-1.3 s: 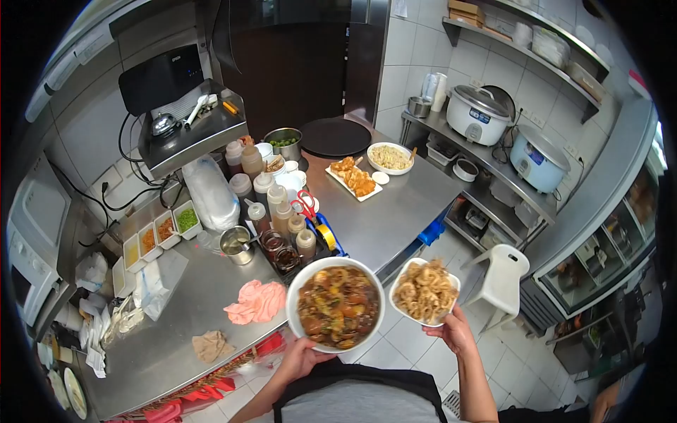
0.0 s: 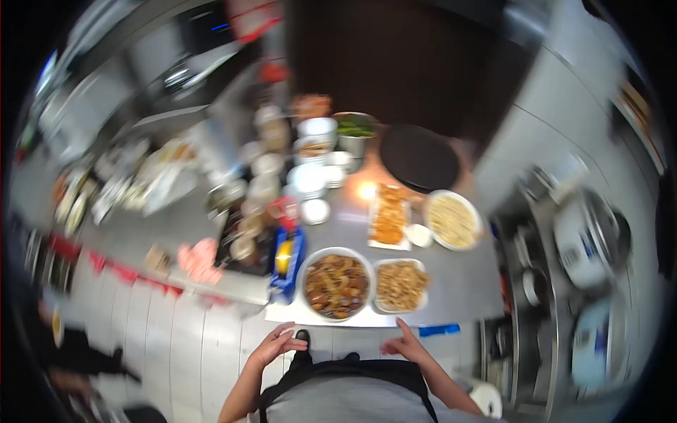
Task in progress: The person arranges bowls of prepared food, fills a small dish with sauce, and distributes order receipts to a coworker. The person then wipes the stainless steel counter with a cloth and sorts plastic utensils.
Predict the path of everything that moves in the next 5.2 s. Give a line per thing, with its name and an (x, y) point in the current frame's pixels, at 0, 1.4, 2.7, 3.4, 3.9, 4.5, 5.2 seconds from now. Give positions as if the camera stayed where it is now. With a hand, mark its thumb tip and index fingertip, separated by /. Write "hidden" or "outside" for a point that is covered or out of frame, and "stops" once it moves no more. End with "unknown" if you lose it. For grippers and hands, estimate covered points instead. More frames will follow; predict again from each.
white bowl of fried noodles: hidden (88, 226) (97, 214) (100, 217) (117, 229) (137, 232) (145, 229)
beige cloth: (159, 259) (159, 259) (159, 259) (160, 236) (175, 231) (164, 215) (177, 223)
left hand: (290, 331)/(295, 325) (170, 353)/(172, 357) (104, 241)/(106, 239) (104, 241)/(106, 235) (113, 252)/(116, 242) (125, 223)/(132, 220) (165, 156)/(169, 152)
right hand: (389, 341)/(399, 321) (162, 79)/(176, 56) (104, 155)/(106, 142) (154, 216)/(157, 210) (162, 231)/(165, 217) (152, 212)/(158, 211) (204, 153)/(208, 155)

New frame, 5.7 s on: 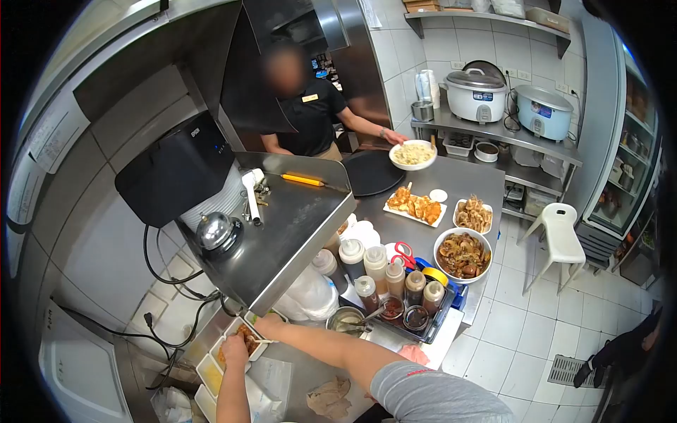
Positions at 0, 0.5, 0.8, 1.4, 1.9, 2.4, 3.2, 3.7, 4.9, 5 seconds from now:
white bowl of fried noodles: outside outside outside outside outside outside outside outside (527, 273) (530, 256)
wooden clothespin: hidden hidden hidden hidden hidden hidden hidden outside (505, 250) (512, 232)
left hand: (244, 345)/(239, 340) (239, 336)/(239, 338) (227, 354)/(225, 352) outside outside outside outside outside (502, 247)/(490, 235) (490, 235)/(477, 228)
right hand: (262, 329)/(263, 329) (255, 322)/(256, 322) (253, 329)/(253, 327) outside outside outside outside outside/(504, 416) (551, 294)/(540, 279) (552, 278)/(541, 265)

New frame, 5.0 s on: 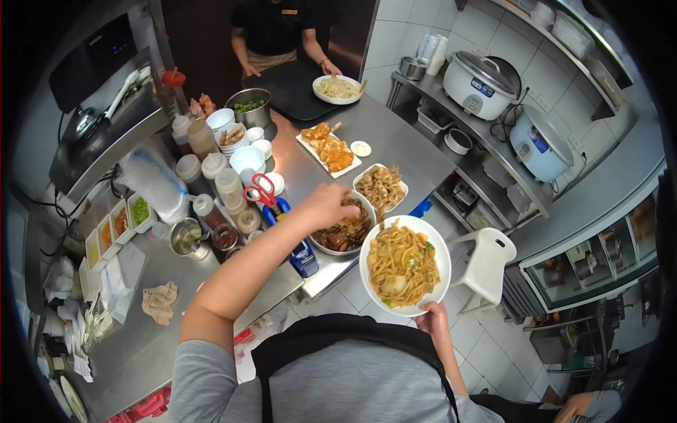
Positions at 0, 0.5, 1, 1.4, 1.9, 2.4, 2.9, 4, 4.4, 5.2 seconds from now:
round white bowl of dark stir-fry: (343, 225) (343, 225) (343, 225) (343, 225) (338, 217) (347, 211) (349, 207) (310, 157) stops
square white bowl of fried pieces: (380, 189) (380, 189) (380, 189) (378, 184) (384, 185) (387, 187) (386, 189) (350, 193) (351, 190) (344, 200)
white bowl of fried noodles: (405, 265) (439, 163) (422, 143) (419, 139) (419, 139) (419, 139) (419, 139) (419, 139) (419, 139) (395, 157)
small dish of white sauce: (361, 149) (361, 149) (361, 149) (361, 149) (361, 149) (361, 149) (361, 149) (361, 149) (343, 127) (342, 121)
wooden clothespin: (395, 224) (419, 141) (398, 130) (395, 129) (395, 129) (395, 129) (395, 129) (395, 129) (395, 129) (380, 132)
left hand: (355, 211)/(347, 195) (317, 167)/(312, 169) (316, 183)/(316, 186) (304, 186)/(300, 184) (311, 202)/(313, 201) (315, 196)/(312, 194) (318, 219)/(306, 214) (297, 186)/(281, 191) (319, 217)/(308, 218) (344, 220)/(323, 204)
right hand: (425, 308)/(424, 284) (452, 197)/(448, 187) (431, 173)/(422, 174) (405, 184)/(396, 189) (409, 187)/(402, 193) (419, 186)/(410, 189) (428, 174)/(419, 175) (376, 169)/(370, 167) (352, 139)/(350, 133) (422, 149)/(417, 148)

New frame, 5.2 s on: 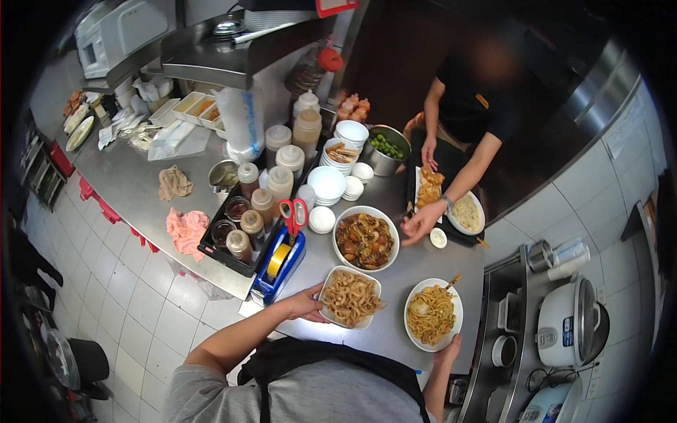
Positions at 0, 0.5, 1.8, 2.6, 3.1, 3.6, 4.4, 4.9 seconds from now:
white bowl of fried noodles: (433, 314) (419, 290) (467, 172) stops
small white sauce dish: hidden hidden (413, 234) (443, 292) stops
wooden clothespin: (453, 281) (436, 256) hidden hidden hidden hidden hidden hidden
left hand: (321, 310)/(329, 282) (308, 309)/(305, 293) (229, 368)/(227, 362) (253, 390)/(250, 383) (251, 404)/(249, 399) (200, 382)/(199, 376) (192, 332)/(193, 326) (184, 355)/(185, 348)
right hand: (457, 335)/(457, 328) (449, 286)/(463, 284) (421, 240)/(420, 236) (375, 286)/(379, 246) (337, 213)/(332, 213) (236, 186)/(246, 156) (169, 261)/(171, 250) (171, 264)/(171, 256)

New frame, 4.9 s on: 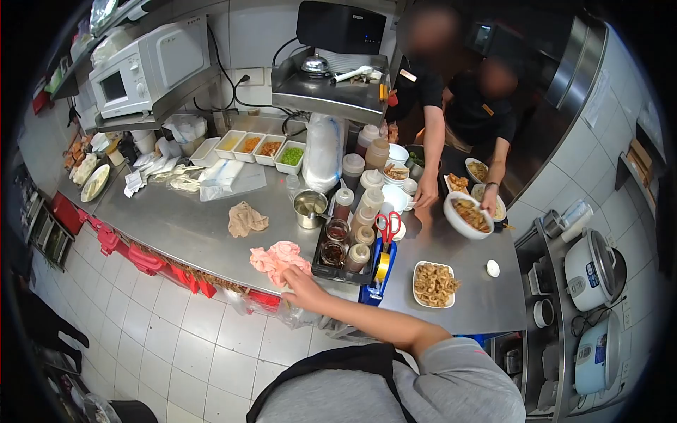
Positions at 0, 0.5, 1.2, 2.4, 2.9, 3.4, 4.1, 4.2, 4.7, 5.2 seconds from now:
squeeze bottle of orange sauce: (358, 258) (357, 257) (518, 264) (505, 282) (512, 275) (512, 275) (513, 275) (511, 277) (472, 272) (372, 262)
left hand: (269, 392)/(267, 386) (269, 372)/(267, 365) (276, 394)/(274, 387) (335, 393)/(333, 387) (335, 399)/(333, 393) (336, 400)/(334, 394) (337, 396)/(334, 390) (333, 396)/(330, 390) (281, 298)/(274, 287) (273, 180)/(278, 171)
right hand: (286, 292)/(286, 284) (347, 263)/(364, 243) (544, 250)/(539, 241) (510, 287)/(511, 281) (514, 275)/(512, 275) (514, 274)/(512, 274) (515, 275)/(513, 274) (512, 278)/(511, 276) (465, 284)/(470, 266) (352, 266)/(367, 249)

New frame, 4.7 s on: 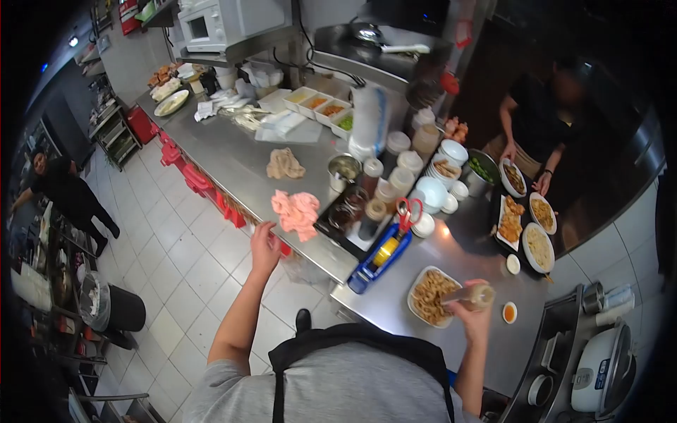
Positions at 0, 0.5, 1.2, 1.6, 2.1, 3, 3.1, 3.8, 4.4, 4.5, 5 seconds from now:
beige cloth: (285, 164) (285, 164) (285, 164) (285, 164) (285, 164) (285, 164) (285, 164) (285, 164) (276, 160) (270, 154) (190, 114)
squeeze bottle of orange sauce: (471, 296) (368, 236) (364, 232) (364, 232) (364, 232) (364, 232) (364, 232) hidden hidden hidden hidden
white paper order receipts: hidden hidden hidden hidden hidden outside outside hidden hidden hidden (221, 70)
left hand: (276, 238)/(274, 225) (312, 133)/(320, 127) (351, 120)/(356, 112) (339, 128)/(337, 126) (515, 307)/(514, 305) (377, 306)/(393, 282) (309, 272)/(315, 247) (284, 212)/(284, 210) (263, 168)/(266, 156) (264, 159)/(269, 148) (193, 76)/(231, 70)
right hand: (452, 304)/(468, 287) (344, 231)/(365, 221) (413, 304)/(422, 304) (475, 339)/(478, 336) (488, 356)/(491, 352) (487, 353)/(491, 350) (481, 343)/(487, 340) outside outside outside (205, 59)/(202, 63)

